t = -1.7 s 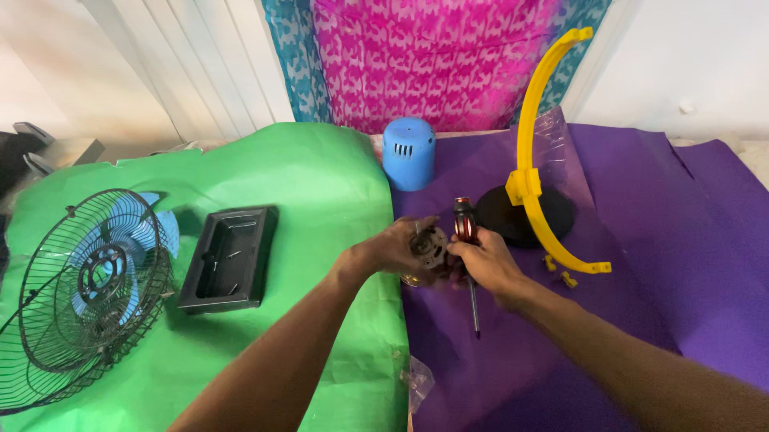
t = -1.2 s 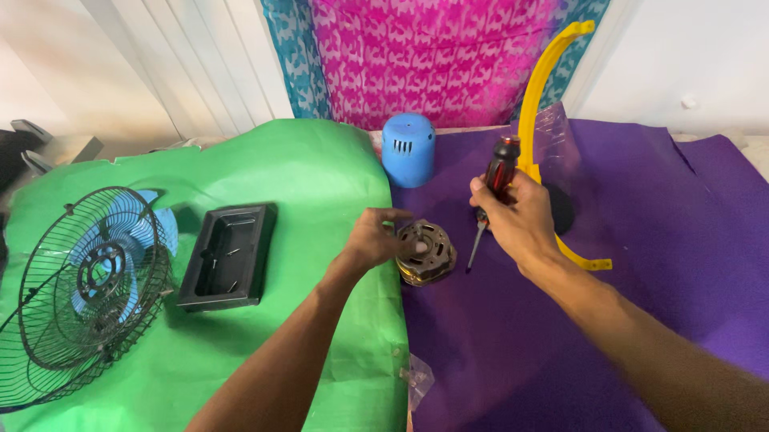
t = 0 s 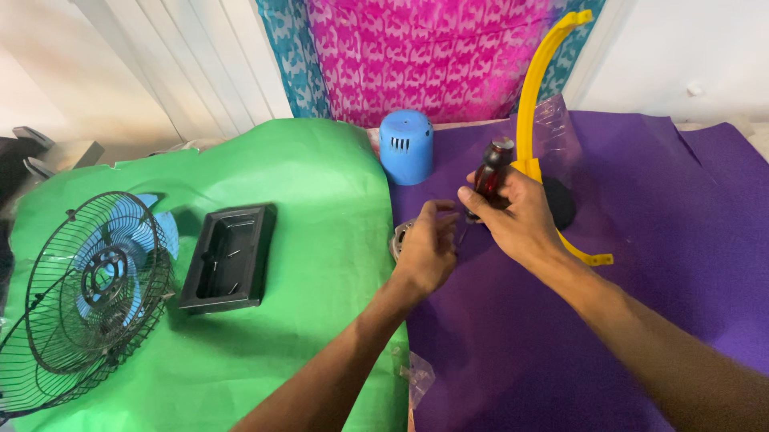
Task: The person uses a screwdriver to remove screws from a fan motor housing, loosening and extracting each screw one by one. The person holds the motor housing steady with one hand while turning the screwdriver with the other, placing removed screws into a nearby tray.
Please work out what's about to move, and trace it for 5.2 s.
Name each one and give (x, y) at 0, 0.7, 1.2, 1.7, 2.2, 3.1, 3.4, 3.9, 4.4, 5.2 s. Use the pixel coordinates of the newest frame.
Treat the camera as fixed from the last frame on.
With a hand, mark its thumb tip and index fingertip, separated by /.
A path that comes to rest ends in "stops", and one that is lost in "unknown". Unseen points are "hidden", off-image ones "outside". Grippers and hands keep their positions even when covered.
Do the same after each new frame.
red and black screwdriver: (482, 198) (475, 200) (476, 215) (473, 223) (481, 223) (476, 221) (475, 212) (477, 219) (470, 223) (477, 222)
metal fan motor housing: (416, 247) (427, 251) (429, 253) (429, 255) (424, 242) (424, 243) (429, 253) (430, 256) (429, 256) (431, 247)
left hand: (446, 235)/(452, 206) (463, 244)/(469, 237) (470, 253)/(466, 249) (470, 254)/(462, 258) (467, 252)/(461, 252) (463, 247)/(460, 248) (469, 254)/(462, 248) (456, 259)/(458, 258) (459, 261)/(457, 256) (469, 260)/(463, 256)
right hand: (465, 194)/(472, 184) (453, 214)/(462, 198) (469, 235)/(456, 208) (462, 249)/(461, 227) (449, 237)/(457, 235) (454, 239)/(461, 220) (461, 237)/(469, 219) (458, 244)/(463, 227) stops

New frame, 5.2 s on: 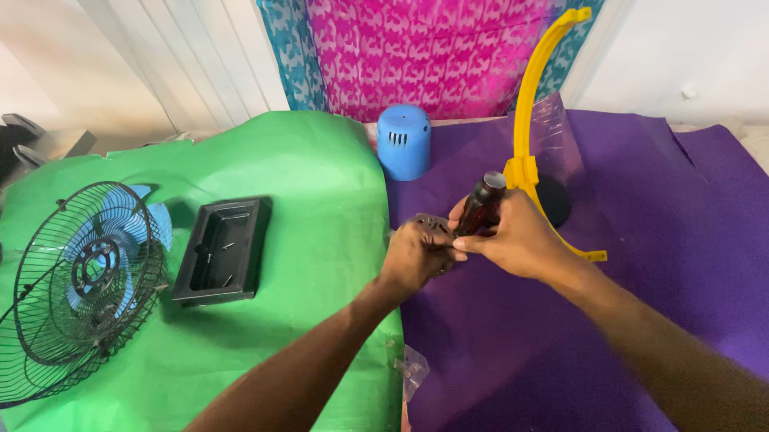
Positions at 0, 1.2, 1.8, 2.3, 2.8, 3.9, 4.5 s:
red and black screwdriver: (473, 218) (468, 228) (465, 225) (457, 215) (476, 213) (474, 214) (469, 214)
left hand: (465, 257)/(459, 253) (458, 256)/(454, 247) (455, 263)/(450, 257) (454, 259)/(454, 254) (462, 259)/(444, 258) (404, 306)/(398, 300) (433, 268)/(414, 257)
right hand: (457, 242)/(457, 222) (435, 237)/(450, 228) (460, 253)/(447, 234) (444, 243)/(448, 213) (446, 238)/(464, 218) (450, 243)/(456, 218) (448, 244)/(454, 216)

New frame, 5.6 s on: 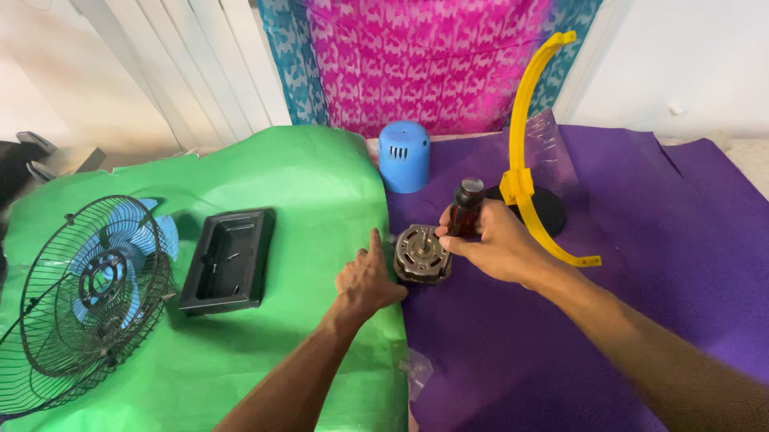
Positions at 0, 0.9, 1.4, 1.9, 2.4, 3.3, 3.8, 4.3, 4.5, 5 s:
red and black screwdriver: (463, 217) (460, 214) (459, 214) (466, 207) (482, 179) (472, 216) (471, 217) (481, 220) stops
metal fan motor housing: (422, 254) (422, 254) (426, 245) (429, 242) (436, 231) (430, 266) (427, 275) stops
left hand: (401, 295)/(365, 230) (398, 285)/(383, 225) (434, 282)/(412, 208) (441, 275)/(413, 205) (444, 260)/(420, 208) (449, 299)/(420, 233) (467, 261)/(469, 235) (470, 265)/(468, 252) (473, 266)/(470, 252) (472, 266)/(465, 257)
right hand: (443, 242)/(443, 231) (440, 238)/(441, 228) (441, 237)/(441, 227) (449, 229)/(451, 217) (464, 202)/(466, 188) (450, 238)/(459, 223) (459, 248)/(457, 224) (474, 245)/(466, 219) (475, 248)/(463, 229) (467, 248)/(465, 220)

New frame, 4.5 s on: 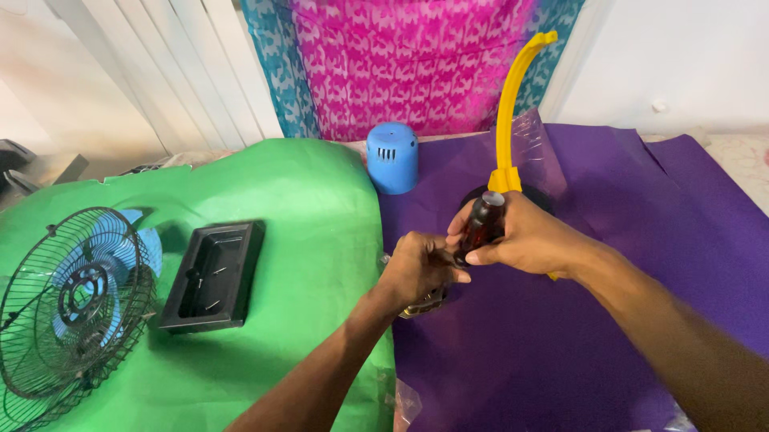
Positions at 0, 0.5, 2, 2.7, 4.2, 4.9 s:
red and black screwdriver: (477, 233) (473, 230) (465, 237) (467, 252) (468, 252) (475, 240)
left hand: (467, 276)/(463, 261) (466, 277)/(459, 266) (460, 280)/(452, 271) (469, 291)/(453, 280) (460, 290)/(452, 271) (465, 282)/(461, 266)
right hand: (469, 260)/(455, 240) (460, 259)/(457, 230) (441, 245)/(467, 243) (456, 281)/(452, 265) (469, 277)/(450, 261) (467, 265)/(459, 247)

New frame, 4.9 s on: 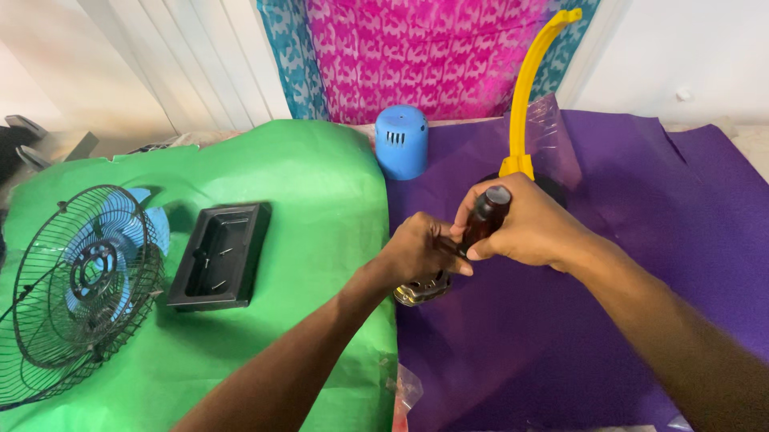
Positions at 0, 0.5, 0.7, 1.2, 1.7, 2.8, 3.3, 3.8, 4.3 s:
red and black screwdriver: (478, 229) (474, 226) (475, 224) (479, 239) (498, 200) (491, 218) (489, 223) stops
left hand: (467, 272)/(464, 256) (470, 273)/(459, 250) (470, 269)/(457, 262) (471, 281)/(464, 264) (427, 264)/(416, 256) (441, 266)/(464, 238) (445, 265)/(464, 255) (461, 262)/(469, 254) (474, 265)/(473, 255)
right hand: (469, 255)/(462, 236) (445, 244)/(456, 235) (459, 254)/(465, 225) (479, 271)/(456, 252) (471, 216)/(483, 205) (466, 241)/(477, 229) (465, 244)/(477, 234) (471, 248)/(477, 235) (464, 253)/(478, 232)

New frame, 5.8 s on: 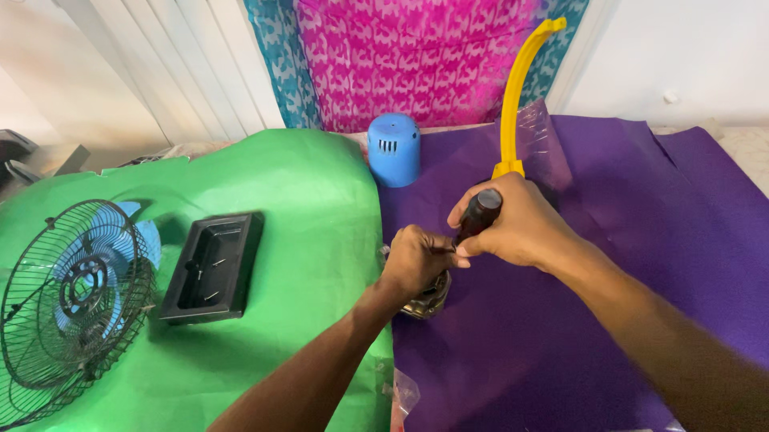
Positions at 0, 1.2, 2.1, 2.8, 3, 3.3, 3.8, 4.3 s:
red and black screwdriver: (471, 226) (469, 242) (467, 234) (469, 227) (469, 229) (467, 222) stops
right hand: (466, 253)/(461, 223) (466, 269)/(450, 254) (454, 270)/(447, 237) (479, 246)/(459, 235) (477, 251)/(454, 236) (443, 231)/(465, 223) (476, 243)/(457, 227) (440, 225)/(465, 214)

